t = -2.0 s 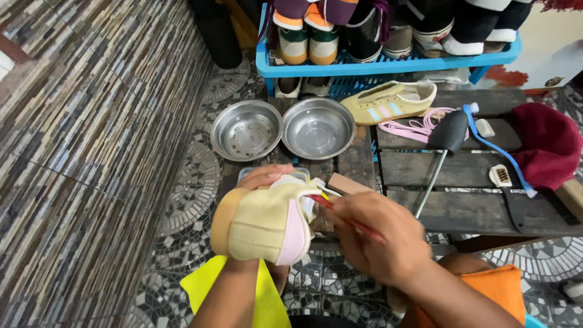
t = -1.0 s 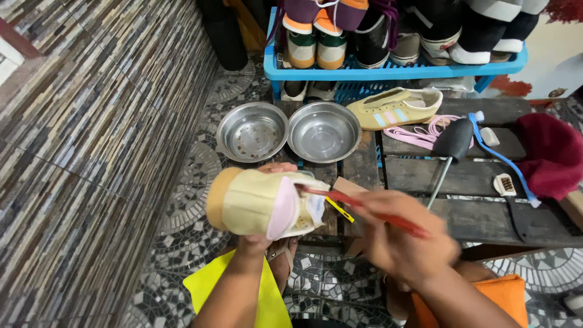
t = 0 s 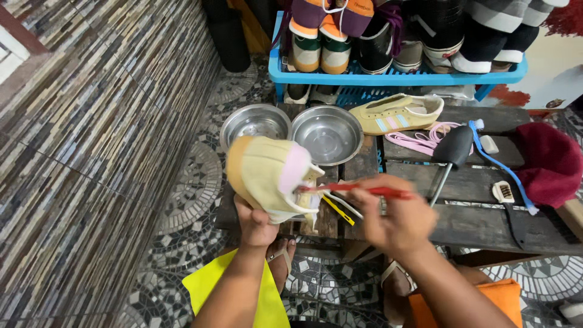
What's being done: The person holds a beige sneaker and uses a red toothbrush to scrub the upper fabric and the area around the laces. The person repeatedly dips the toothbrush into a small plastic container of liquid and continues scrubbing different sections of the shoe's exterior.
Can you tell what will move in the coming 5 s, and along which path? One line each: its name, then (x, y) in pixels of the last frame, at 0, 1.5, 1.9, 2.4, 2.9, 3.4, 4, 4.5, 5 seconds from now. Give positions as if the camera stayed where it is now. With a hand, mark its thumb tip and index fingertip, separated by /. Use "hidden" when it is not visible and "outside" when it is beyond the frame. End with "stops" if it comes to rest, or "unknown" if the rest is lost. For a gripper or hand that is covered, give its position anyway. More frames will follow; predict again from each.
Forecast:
left hand: (263, 220)/(259, 171) (270, 165)/(292, 174) (269, 163)/(292, 173) (272, 161)/(294, 172) (264, 162)/(294, 167) (268, 163)/(290, 175) (251, 197)/(259, 164) (243, 224)/(232, 175) (227, 212)/(224, 177)
right hand: (360, 190)/(361, 191) (354, 168)/(358, 168) (383, 149)/(387, 150) (396, 146)/(399, 143) (365, 157)/(368, 157) (406, 137)/(407, 138) (429, 133)/(431, 131) (362, 135)/(372, 135) (331, 146)/(338, 143)

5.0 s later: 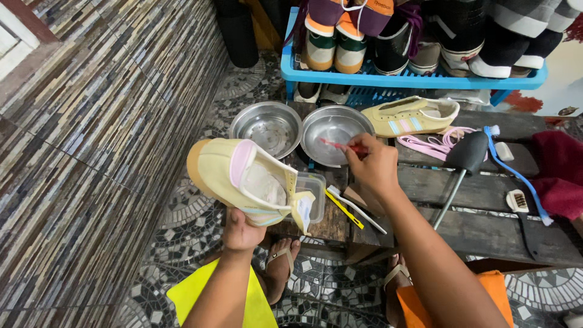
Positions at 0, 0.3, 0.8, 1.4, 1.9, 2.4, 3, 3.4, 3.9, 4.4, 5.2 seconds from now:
left hand: (236, 212)/(234, 175) (238, 222)/(225, 175) (230, 218)/(224, 172) (231, 216)/(231, 175) (231, 212)/(238, 163) (230, 225)/(230, 181) (221, 206)/(232, 171) (229, 215)/(242, 179) (242, 214)/(248, 176) (235, 211)/(242, 168) (251, 238)/(276, 173)
right hand: (342, 147)/(350, 144) (369, 146)/(377, 145) (378, 154)/(377, 156) (380, 157)/(369, 179) (379, 157)/(370, 184) (379, 163)/(376, 185) (382, 159)/(378, 187) (385, 154)/(373, 179) (383, 156)/(377, 181) (354, 189)/(362, 211) (457, 206)/(464, 207)

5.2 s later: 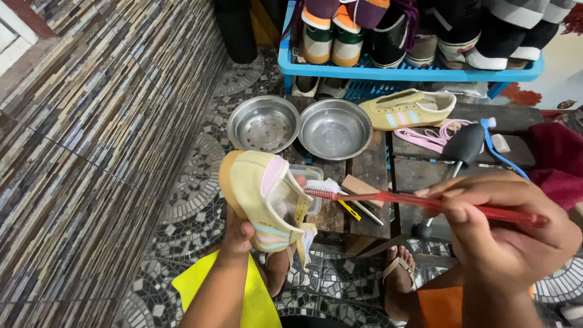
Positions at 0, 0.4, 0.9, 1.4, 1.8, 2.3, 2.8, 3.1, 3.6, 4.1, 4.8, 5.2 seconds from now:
left hand: (249, 229)/(274, 167) (261, 232)/(280, 179) (271, 232)/(267, 198) (268, 233)/(270, 192) (268, 229)/(274, 193) (271, 228)/(268, 195) (265, 225)/(270, 187) (269, 227)/(279, 196) (264, 229)/(267, 197) (268, 228)/(263, 187) (288, 201)/(303, 176) (285, 186)/(303, 172)
right hand: (450, 195)/(457, 197) (373, 218)/(378, 212) (345, 212)/(361, 202) (370, 201)/(406, 190) (373, 197)/(414, 190) (344, 202)/(360, 194) (371, 199)/(400, 190) (368, 207)/(381, 197) (373, 205)/(370, 202) (332, 216)/(340, 212) (339, 218)/(349, 212) (353, 191)/(369, 187)

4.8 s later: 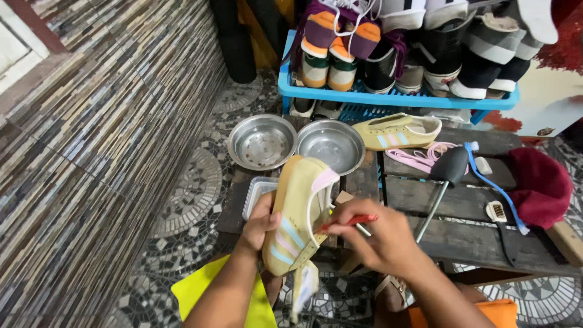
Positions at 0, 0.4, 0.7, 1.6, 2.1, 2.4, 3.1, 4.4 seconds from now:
left hand: (284, 212)/(299, 189) (281, 198)/(299, 186) (287, 190)/(305, 181) (290, 179)/(317, 184) (296, 182)/(314, 191) (299, 182)/(321, 190) (295, 179)/(318, 190) (305, 181)/(321, 190)
right hand: (333, 229)/(343, 223) (346, 204)/(361, 200) (339, 202)/(350, 191) (370, 169)/(381, 157) (344, 192)/(350, 177) (357, 179)/(365, 163) (363, 174)/(372, 161) (330, 204)/(336, 191)

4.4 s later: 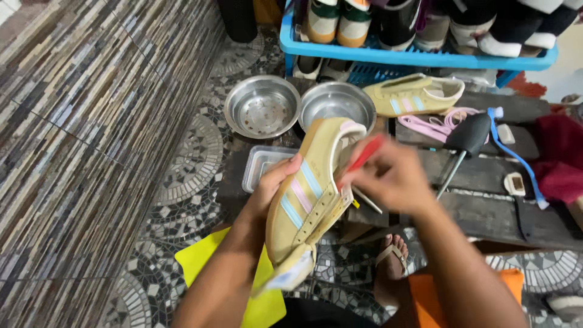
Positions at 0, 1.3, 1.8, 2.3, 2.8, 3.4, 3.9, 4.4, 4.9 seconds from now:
left hand: (309, 154)/(326, 164) (277, 149)/(291, 127) (272, 155)/(286, 136) (274, 156)/(288, 142) (277, 156)/(292, 144) (290, 157)/(302, 135) (278, 159)/(289, 138) (275, 155)/(289, 140) (269, 156)/(285, 149)
right hand: (336, 179)/(343, 165) (372, 162)/(388, 151) (372, 159)/(388, 149) (404, 141)/(421, 132) (371, 161)/(388, 151) (373, 163)/(394, 153) (409, 140)/(432, 134) (366, 172)/(385, 161) (392, 147)/(413, 143)

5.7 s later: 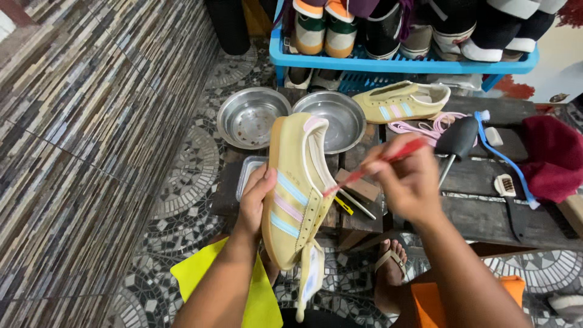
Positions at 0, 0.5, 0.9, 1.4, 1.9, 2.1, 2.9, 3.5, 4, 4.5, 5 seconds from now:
left hand: (276, 163)/(287, 158) (273, 163)/(281, 161) (258, 160)/(275, 148) (252, 155)/(302, 147) (265, 151)/(301, 142) (258, 143)/(288, 132) (255, 146)/(290, 134) (255, 146)/(294, 134) (257, 146)/(295, 137) (244, 144)/(287, 130) (258, 147)/(298, 137)
right hand: (369, 160)/(386, 152) (367, 160)/(384, 152) (370, 181)/(400, 180) (357, 204)/(369, 220) (348, 203)/(350, 199) (359, 211)/(386, 230) (365, 193)/(396, 199) (351, 183)/(372, 196) (356, 180)/(379, 200) (359, 206)/(385, 227) (352, 177)/(372, 194)

